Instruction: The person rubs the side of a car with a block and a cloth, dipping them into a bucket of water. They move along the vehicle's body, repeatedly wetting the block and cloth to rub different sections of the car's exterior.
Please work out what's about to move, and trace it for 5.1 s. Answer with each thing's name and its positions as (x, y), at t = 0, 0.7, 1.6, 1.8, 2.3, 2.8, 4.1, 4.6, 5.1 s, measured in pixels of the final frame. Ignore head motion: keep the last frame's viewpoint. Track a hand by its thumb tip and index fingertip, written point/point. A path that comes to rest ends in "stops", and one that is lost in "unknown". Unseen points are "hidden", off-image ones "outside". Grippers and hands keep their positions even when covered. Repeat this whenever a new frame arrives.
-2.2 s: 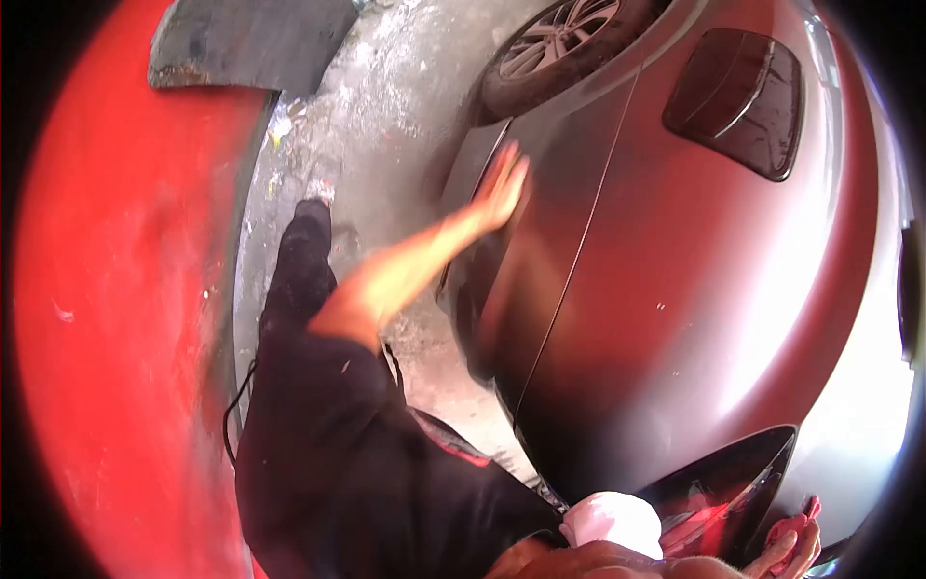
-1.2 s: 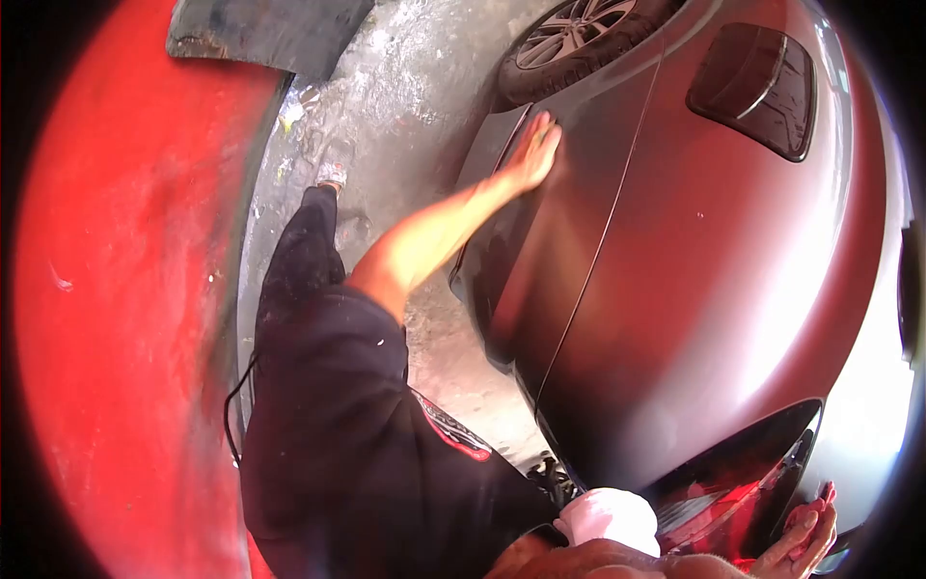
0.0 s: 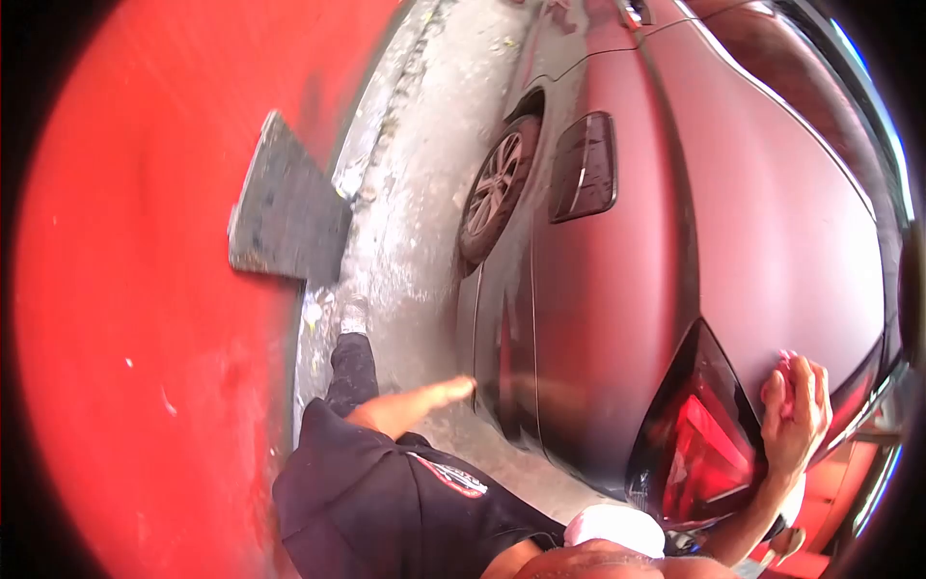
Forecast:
grey-green sanding block with yellow edge: hidden (435, 45) outside outside outside outside hidden outside outside
pink cloth: (781, 385) (558, 117) outside outside outside outside outside outside outside
left hand: (471, 365)/(471, 363) (420, 29)/(433, 34) (386, 32)/(379, 38) outside outside outside outside outside outside
right hand: (787, 371)/(796, 350) (564, 102)/(570, 105) outside outside outside outside outside/(499, 2) outside outside

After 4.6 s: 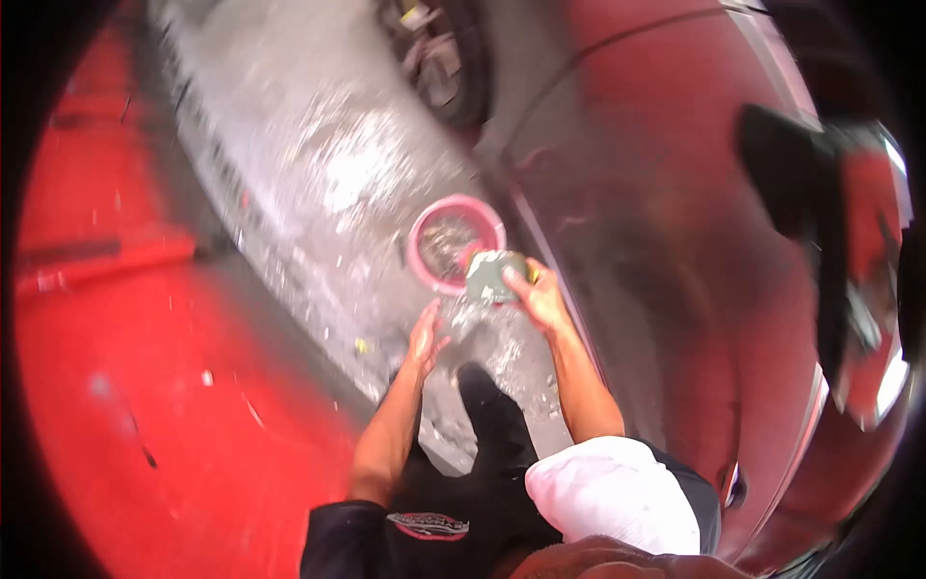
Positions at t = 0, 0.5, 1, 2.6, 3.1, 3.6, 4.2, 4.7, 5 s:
grey-green sanding block with yellow edge: (495, 276) (738, 402) hidden hidden (768, 454) (771, 466) (773, 480) (790, 486) (780, 468)
pink cloth: (475, 261) (719, 393) (795, 483) (869, 399) (868, 402) (870, 403) (869, 409) (850, 453) (763, 486)
left hand: (435, 307)/(437, 303) (747, 364)/(748, 373) (789, 480)/(798, 491) (865, 383)/(871, 415) (866, 388)/(872, 408) (865, 389)/(872, 419) (866, 395)/(873, 420) (840, 455)/(851, 461) (815, 429)/(797, 457)
right hand: (505, 266)/(501, 256) (754, 408)/(762, 390) (775, 480)/(772, 495) (768, 391)/(790, 402) (777, 417)/(782, 437) (727, 368)/(744, 386) (787, 430)/(787, 447) (793, 503)/(807, 468) (792, 471)/(793, 441)

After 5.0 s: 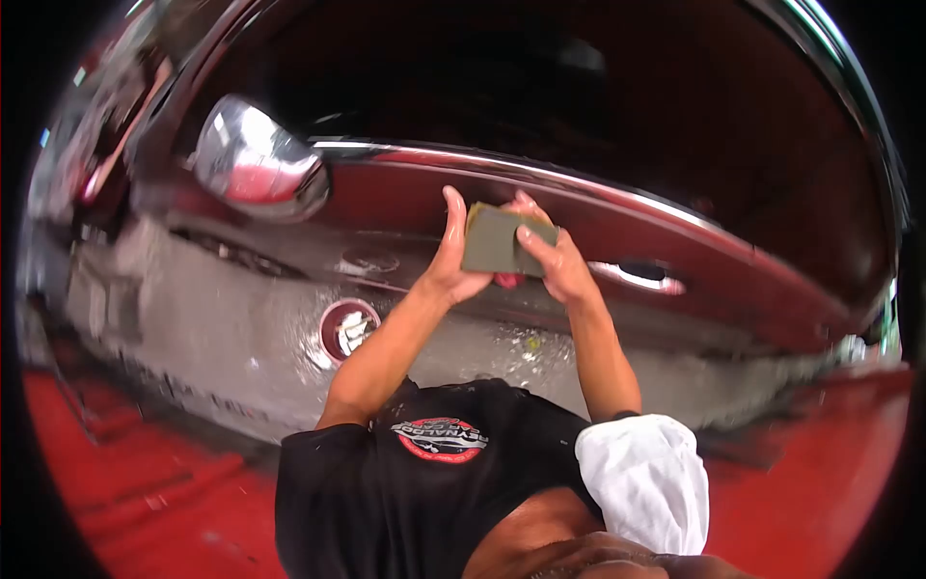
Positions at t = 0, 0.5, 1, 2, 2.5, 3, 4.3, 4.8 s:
grey-green sanding block with yellow edge: (506, 242) hidden hidden (550, 229) (461, 220) hidden (238, 210) (282, 242)
pink cloth: (508, 275) (510, 169) (550, 166) (527, 178) (524, 186) (514, 205) hidden hidden
left hand: (451, 187)/(523, 207) (336, 267)/(328, 261) (357, 196)/(325, 203) (544, 228)/(511, 198) (458, 212)/(410, 204) (410, 235)/(369, 234) (256, 209)/(232, 207) (285, 230)/(260, 219)
right hand: (525, 225)/(511, 204) (468, 154)/(496, 145) (530, 124)/(556, 137) (512, 153)/(531, 158) (505, 156)/(538, 167) (490, 168)/(511, 180) (442, 168)/(428, 156) (447, 178)/(432, 166)

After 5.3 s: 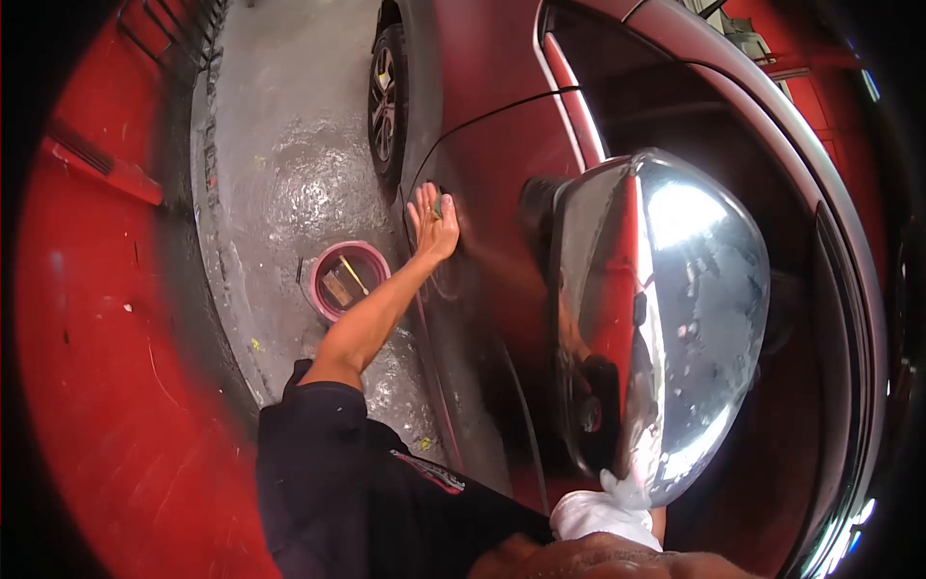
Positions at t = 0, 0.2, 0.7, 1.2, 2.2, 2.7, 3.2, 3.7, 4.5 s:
grey-green sanding block with yellow edge: (438, 208) (512, 341) (528, 338) (473, 161) (487, 358) (521, 342) hidden hidden (410, 224)
pink cloth: hidden hidden (628, 455) (621, 471) (624, 467) (624, 466) (623, 466) (621, 471) (568, 473)
left hand: (452, 196)/(430, 177) (516, 324)/(497, 282) (538, 327)/(529, 283) (487, 160)/(460, 138) (486, 320)/(464, 290) (530, 339)/(518, 294) (519, 242)/(505, 192) (465, 184)/(441, 168) (417, 218)/(408, 198)
right hand: (633, 442)/(649, 433) (640, 428)/(657, 418) (657, 404)/(673, 394) (651, 409)/(653, 406) (643, 408)/(669, 398) (643, 408)/(672, 398) (638, 406)/(670, 395) (627, 405)/(662, 395) (618, 455)/(643, 463)

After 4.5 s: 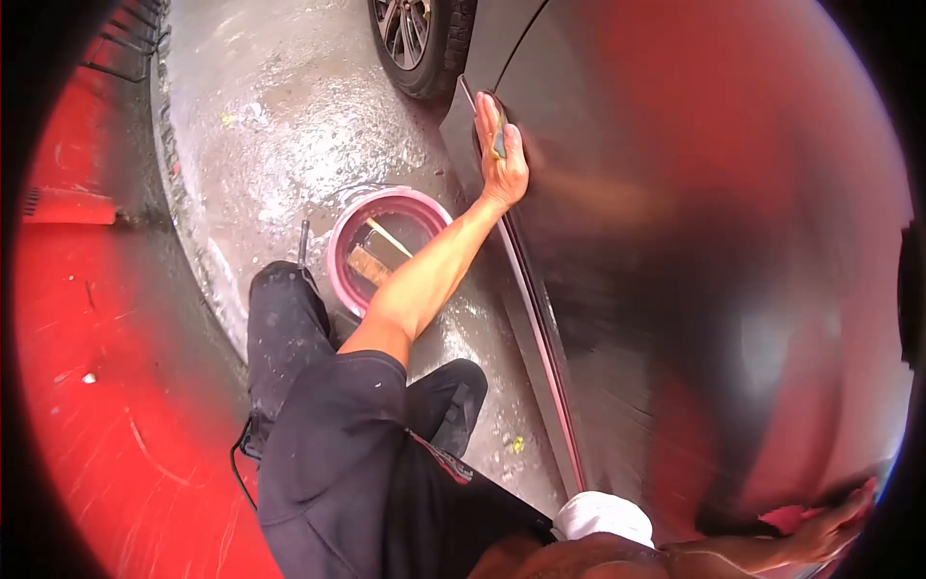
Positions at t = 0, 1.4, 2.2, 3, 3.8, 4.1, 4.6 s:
grey-green sanding block with yellow edge: (498, 136) (495, 138) (570, 294) (419, 228) (405, 246) (399, 252) hidden
pink cloth: (793, 517) (785, 508) (783, 479) (461, 280) (390, 296) (379, 286) (395, 276)
left hand: (512, 122)/(484, 92) (516, 158)/(487, 129) (561, 314)/(579, 276) (419, 205)/(420, 194) (417, 204)/(427, 180) (425, 204)/(423, 190) (426, 203)/(425, 190)

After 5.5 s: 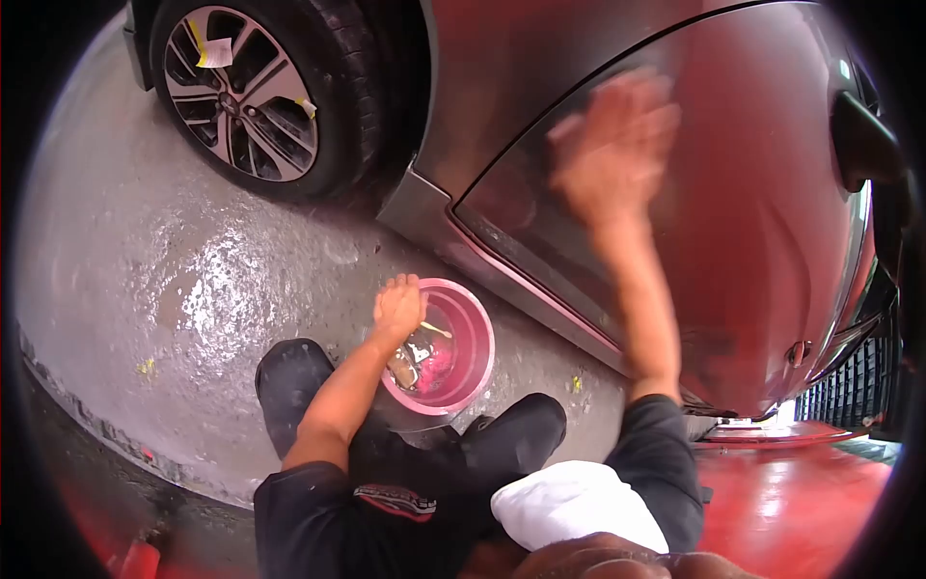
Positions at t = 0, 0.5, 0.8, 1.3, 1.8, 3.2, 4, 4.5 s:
grey-green sanding block with yellow edge: hidden hidden (690, 71) (701, 134) (705, 183) hidden hidden hidden
left hand: (424, 292)/(411, 282) (426, 291)/(411, 281) (427, 294)/(413, 283) (427, 293)/(417, 282) (408, 295)/(406, 277) (764, 121)/(802, 110) (689, 129)/(742, 100) (682, 130)/(737, 112)
right hand: (584, 122)/(614, 84) (505, 192)/(509, 152) (611, 86)/(668, 46) (647, 95)/(703, 83) (662, 165)/(728, 182) (682, 248)/(720, 262) (578, 292)/(612, 279) (400, 339)/(412, 307)

